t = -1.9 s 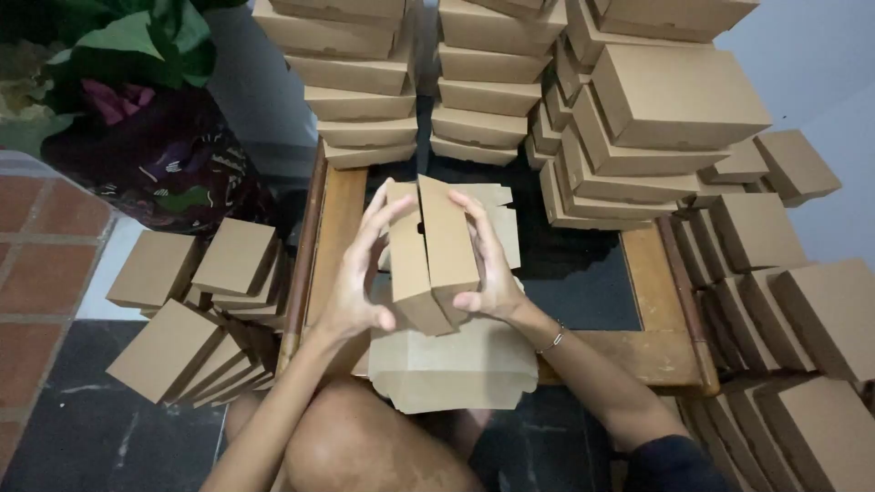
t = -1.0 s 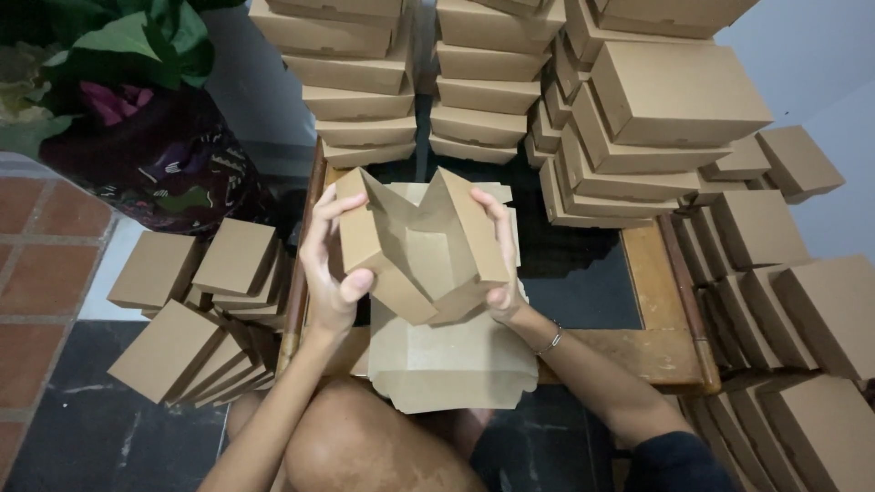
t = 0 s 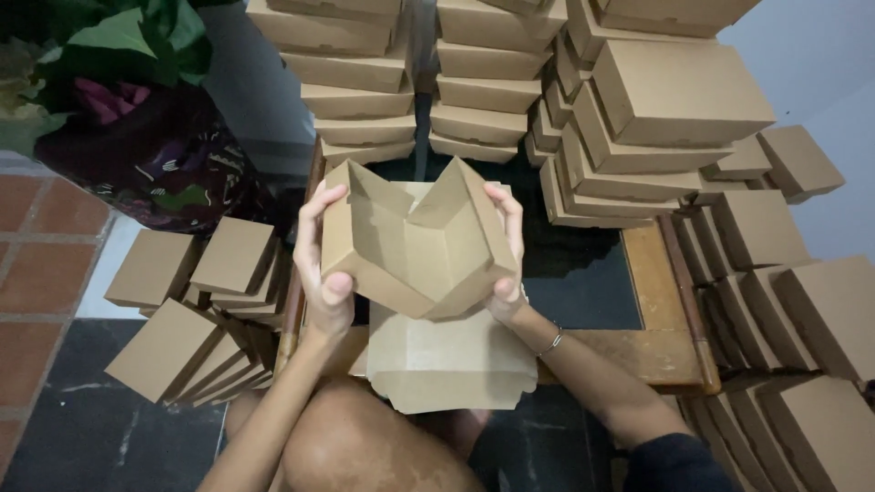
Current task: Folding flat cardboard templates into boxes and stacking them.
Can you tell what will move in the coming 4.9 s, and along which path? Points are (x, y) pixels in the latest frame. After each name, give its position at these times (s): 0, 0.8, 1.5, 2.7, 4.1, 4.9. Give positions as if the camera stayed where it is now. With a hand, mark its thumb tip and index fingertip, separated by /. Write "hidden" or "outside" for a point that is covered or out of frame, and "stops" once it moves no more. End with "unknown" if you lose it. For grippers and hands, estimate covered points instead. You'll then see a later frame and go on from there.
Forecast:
brown cardboard box with hinged lid: (418, 242) (420, 239) (444, 282) (491, 252) stops
left hand: (347, 284)/(344, 191) (353, 216)/(378, 231) (355, 213)/(380, 214) (506, 287)/(499, 222) (511, 284)/(500, 244) (511, 289)/(500, 247)
right hand: (509, 288)/(498, 186) (551, 250)/(533, 175) (542, 297)/(456, 189) (535, 300)/(525, 191) (545, 308)/(523, 187) (543, 308)/(516, 187)

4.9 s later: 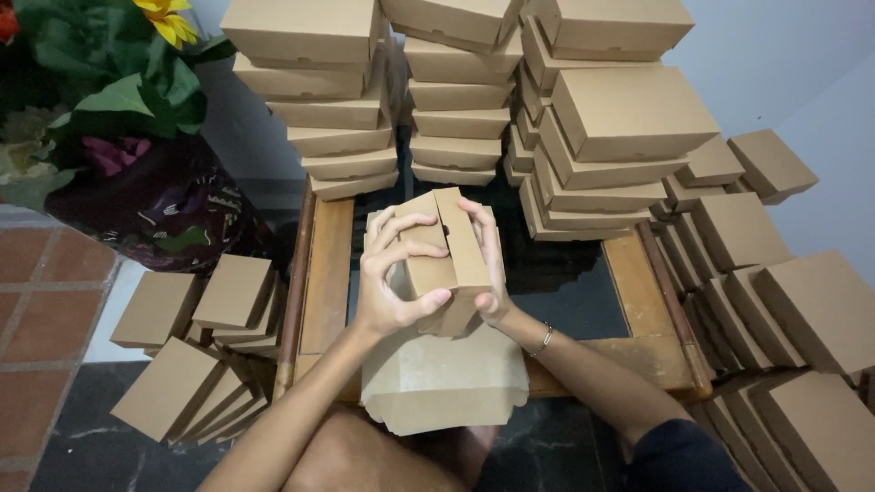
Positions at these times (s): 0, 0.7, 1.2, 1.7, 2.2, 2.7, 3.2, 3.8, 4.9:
brown cardboard box with hinged lid: (443, 260) (443, 260) (419, 247) (413, 232) (440, 233) (456, 231) (549, 214) (657, 104) (604, 44)
left hand: (456, 295)/(446, 256) (449, 297)/(444, 257) (411, 229)/(372, 195) (408, 227)/(352, 187) (430, 239)/(389, 194) (456, 252)/(402, 200) (561, 262)/(481, 176) (661, 140)/(640, 76) (476, 283)/(462, 253)
right hand: (487, 313)/(466, 201) (492, 308)/(464, 197) (488, 206)/(449, 191) (441, 234)/(462, 188) (476, 250)/(511, 200) (503, 243)/(543, 208) (635, 274)/(689, 217) (732, 145)/(792, 107) (652, 241)/(652, 234)

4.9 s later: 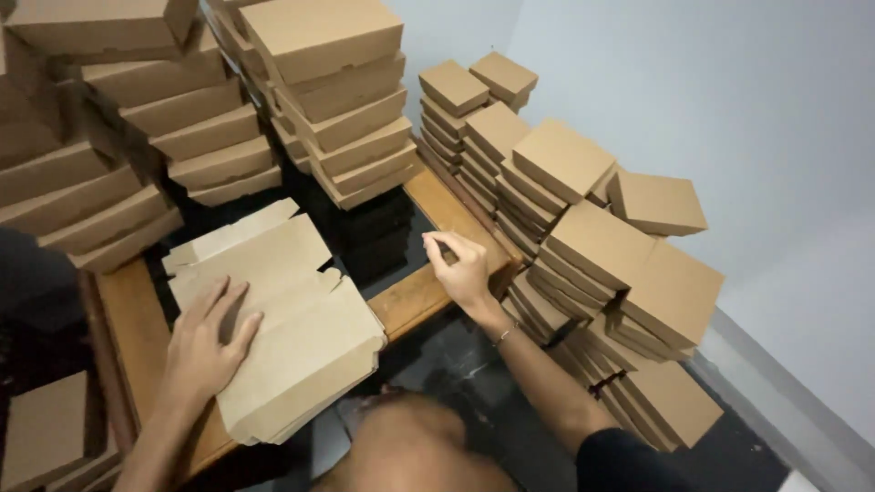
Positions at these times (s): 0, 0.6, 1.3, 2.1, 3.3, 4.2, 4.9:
brown cardboard box with hinged lid: (325, 38) (325, 38) (319, 22) outside (711, 176) (670, 181) (660, 168)
stack of brown cardboard boxes: (350, 134) (350, 134) (345, 108) (443, 94) (662, 241) (625, 245) (621, 237)
left hand: (256, 319)/(241, 287) (251, 247)/(242, 262) (276, 55)/(302, 105) (386, 39)/(402, 102) (646, 171)/(636, 205) (599, 206)/(581, 229) (586, 203)/(568, 230)
right hand: (428, 242)/(427, 235) (458, 154)/(444, 191) (395, 74)/(402, 109) (505, 72)/(493, 103) (714, 268)/(681, 265) (674, 254)/(640, 260) (665, 246)/(634, 256)

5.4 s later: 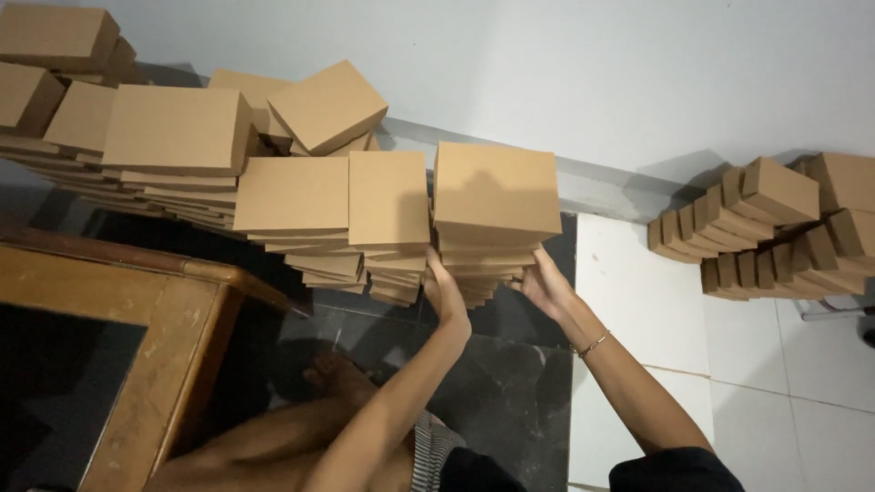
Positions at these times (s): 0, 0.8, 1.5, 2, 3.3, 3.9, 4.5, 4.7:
brown cardboard box with hinged lid: (496, 194) (500, 194) (477, 199) (477, 199) hidden hidden hidden hidden
stack of brown cardboard boxes: (488, 261) (489, 259) (457, 279) (457, 279) hidden hidden hidden hidden
left hand: (427, 245)/(429, 252) (417, 258)/(424, 270) (306, 366)/(337, 337) outside outside outside outside outside
right hand: (536, 233)/(511, 240) (547, 225)/(520, 235) (476, 372)/(459, 378) outside outside outside outside outside

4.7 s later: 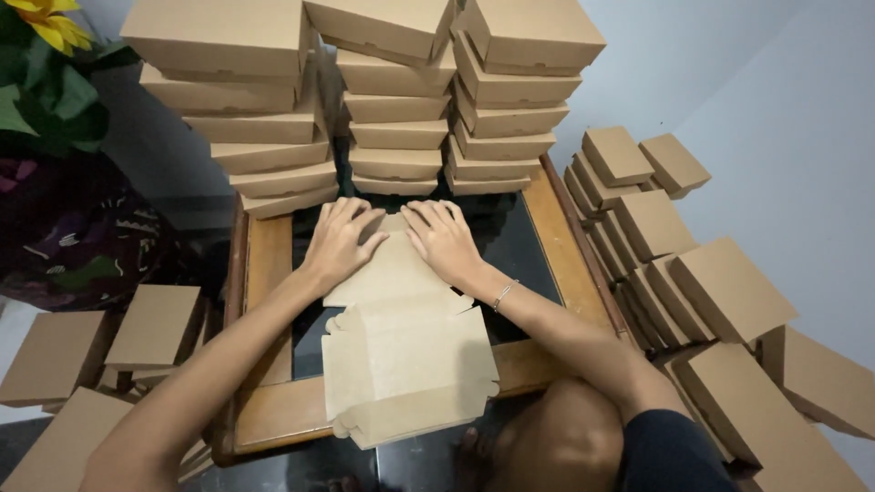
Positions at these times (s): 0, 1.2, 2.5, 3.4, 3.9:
flat cardboard box template: (405, 314) (411, 317) (403, 331) (395, 330) (395, 329)
left hand: (384, 237)/(383, 214) (371, 235)/(387, 234) (452, 294)/(414, 240) (443, 288)/(425, 242) (441, 287)/(425, 261)
right hand: (406, 231)/(401, 209) (435, 229)/(421, 230) (438, 245)/(415, 236) (428, 236)/(415, 239) (388, 225)/(392, 231)

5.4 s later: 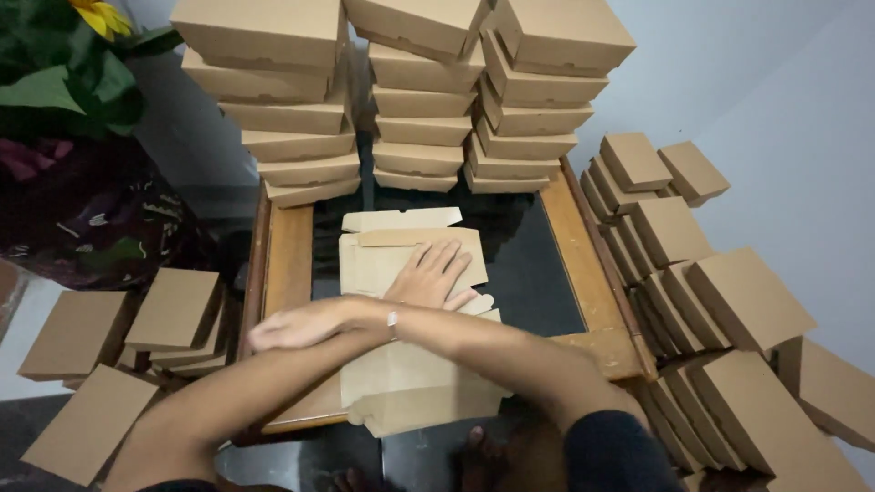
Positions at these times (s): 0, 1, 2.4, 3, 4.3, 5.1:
flat cardboard box template: (417, 307) (458, 301) (462, 269) (461, 269) (438, 280) (443, 269)
left hand: (476, 296)/(469, 255) (447, 213)/(447, 217) (445, 171)/(453, 173) (438, 177)/(445, 182) (420, 182)/(430, 184) (436, 158)/(432, 168)
right hand: (256, 346)/(274, 358) (457, 251)/(453, 233) (431, 300)/(434, 280) (458, 283)/(474, 285) (507, 296)/(500, 291) (514, 212)/(512, 196)

